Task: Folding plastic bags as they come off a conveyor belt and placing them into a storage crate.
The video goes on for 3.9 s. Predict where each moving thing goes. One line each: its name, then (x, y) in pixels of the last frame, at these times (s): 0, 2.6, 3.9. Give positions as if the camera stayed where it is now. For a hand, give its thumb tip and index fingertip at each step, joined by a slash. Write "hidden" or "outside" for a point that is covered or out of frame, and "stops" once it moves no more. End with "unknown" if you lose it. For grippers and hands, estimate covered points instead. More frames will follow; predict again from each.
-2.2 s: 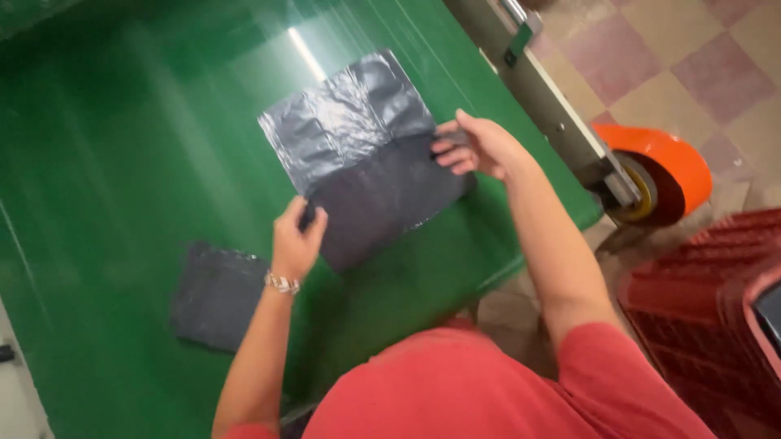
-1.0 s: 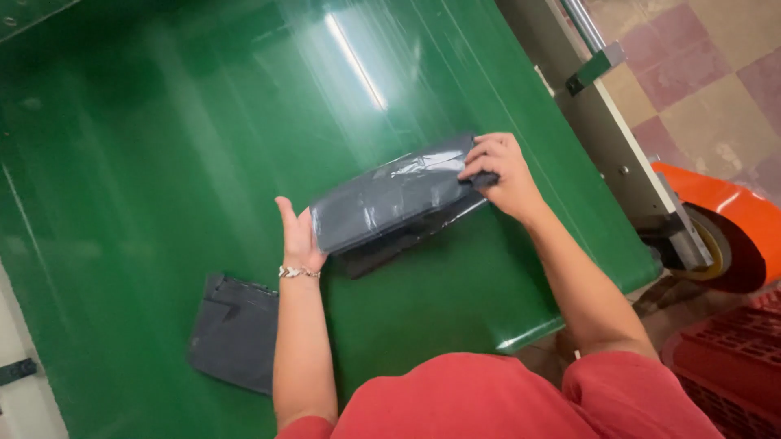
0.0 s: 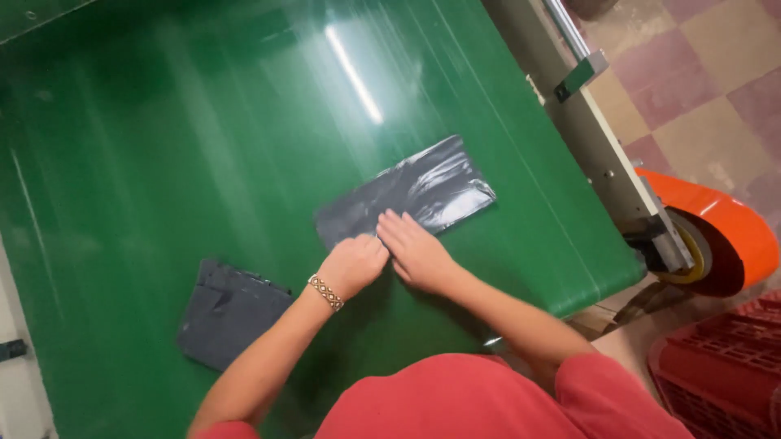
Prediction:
dark gray plastic bag stack: (406, 199) outside outside
small folded dark gray plastic bag bundle: (234, 315) outside outside
left hand: (381, 255)/(382, 247) outside outside
right hand: (395, 261)/(376, 228) outside outside

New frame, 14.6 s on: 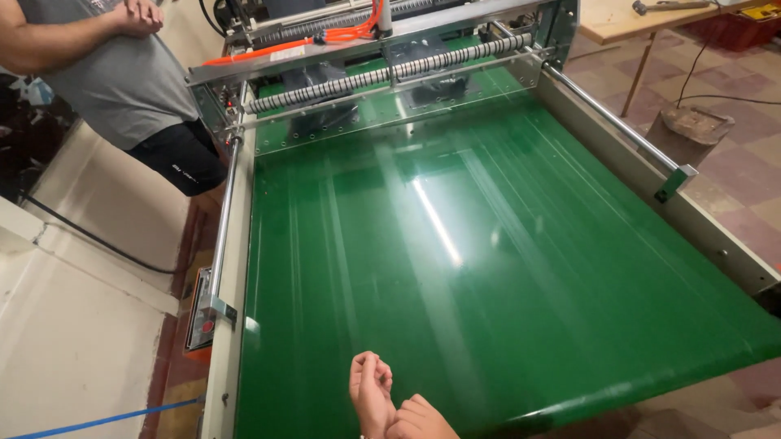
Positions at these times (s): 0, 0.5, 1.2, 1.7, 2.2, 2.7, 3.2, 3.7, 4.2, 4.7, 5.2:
left hand: (372, 356)/(376, 360) (360, 365)/(362, 369) (370, 395)/(374, 396) (386, 415)/(388, 418) (352, 417)/(353, 416) (362, 414)/(366, 418) (360, 409)/(360, 410) (352, 411)/(352, 412) stops
right hand: (386, 430)/outside (392, 435)/(396, 436) (442, 393)/(448, 396) (440, 402)/(447, 403) (439, 405)/(448, 408) (437, 410)/(444, 411) (435, 416)/(436, 412) stops

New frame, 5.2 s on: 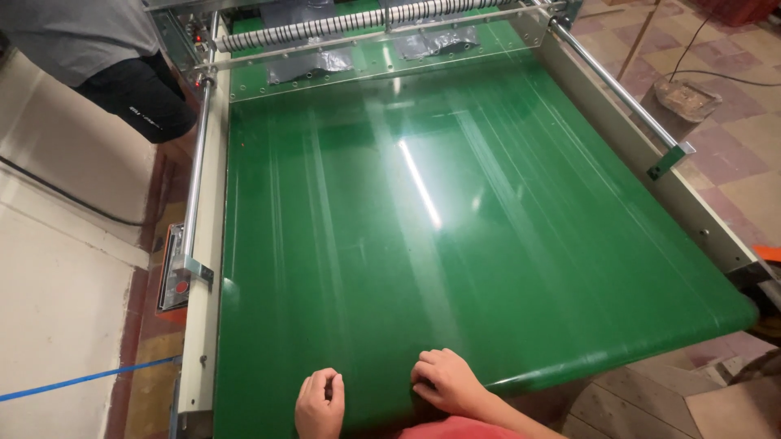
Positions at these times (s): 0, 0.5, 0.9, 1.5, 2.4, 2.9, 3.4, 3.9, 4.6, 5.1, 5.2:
left hand: (336, 378)/(337, 379) (336, 379)/(336, 380) (337, 378)/(337, 379) (336, 378)/(337, 381) (337, 375)/(338, 377) (337, 376)/(338, 379) (336, 377)/(337, 380) (335, 378)/(337, 381) (335, 378)/(336, 382) (221, 400)/(267, 346) (239, 390)/(280, 340)
right hand: (417, 384)/(419, 382) (417, 385)/(418, 382) (416, 385)/(418, 382) (416, 384)/(418, 382) (416, 384)/(412, 372) (419, 371)/(414, 339) (419, 373)/(414, 342) (419, 374)/(413, 345) (419, 374)/(412, 346) (512, 294)/(458, 284) (537, 285)/(482, 273)

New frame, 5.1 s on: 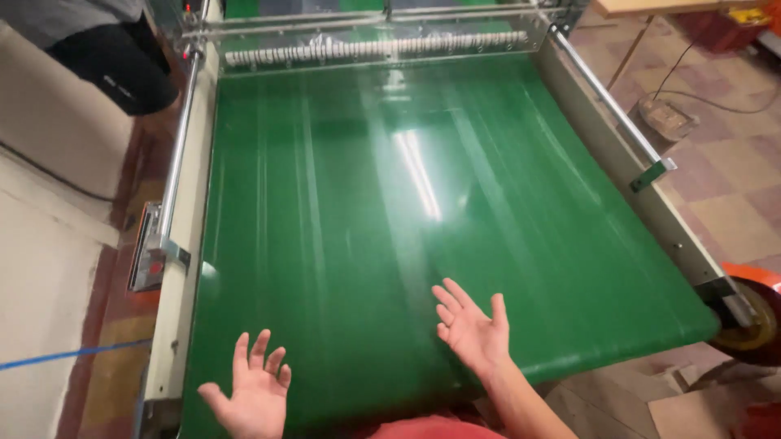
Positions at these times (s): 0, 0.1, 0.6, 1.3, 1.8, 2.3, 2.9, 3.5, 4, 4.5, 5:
glossy dark gray plastic bag stack: (430, 18) (430, 18) (430, 18) (430, 18) (545, 235) (558, 237) (545, 246) (498, 235) (512, 213) stops
left hand: (194, 388)/(245, 334) (214, 378)/(260, 328) (378, 328)/(384, 316) (547, 298)/(547, 278) (567, 310)/(555, 271) (567, 389)/(551, 325) (519, 315)/(515, 312) (451, 201)/(432, 193) (463, 229)/(446, 242) (476, 271)/(466, 268) (527, 251)/(508, 220)
right hand: (498, 294)/(445, 281) (522, 287)/(469, 272) (534, 292)/(511, 285) (583, 325)/(585, 306) (593, 296)/(635, 287) (615, 298)/(620, 300) (637, 276)/(619, 273) (543, 186)/(552, 188) (563, 219)/(576, 221) (577, 260)/(584, 261) (560, 208)/(583, 203)

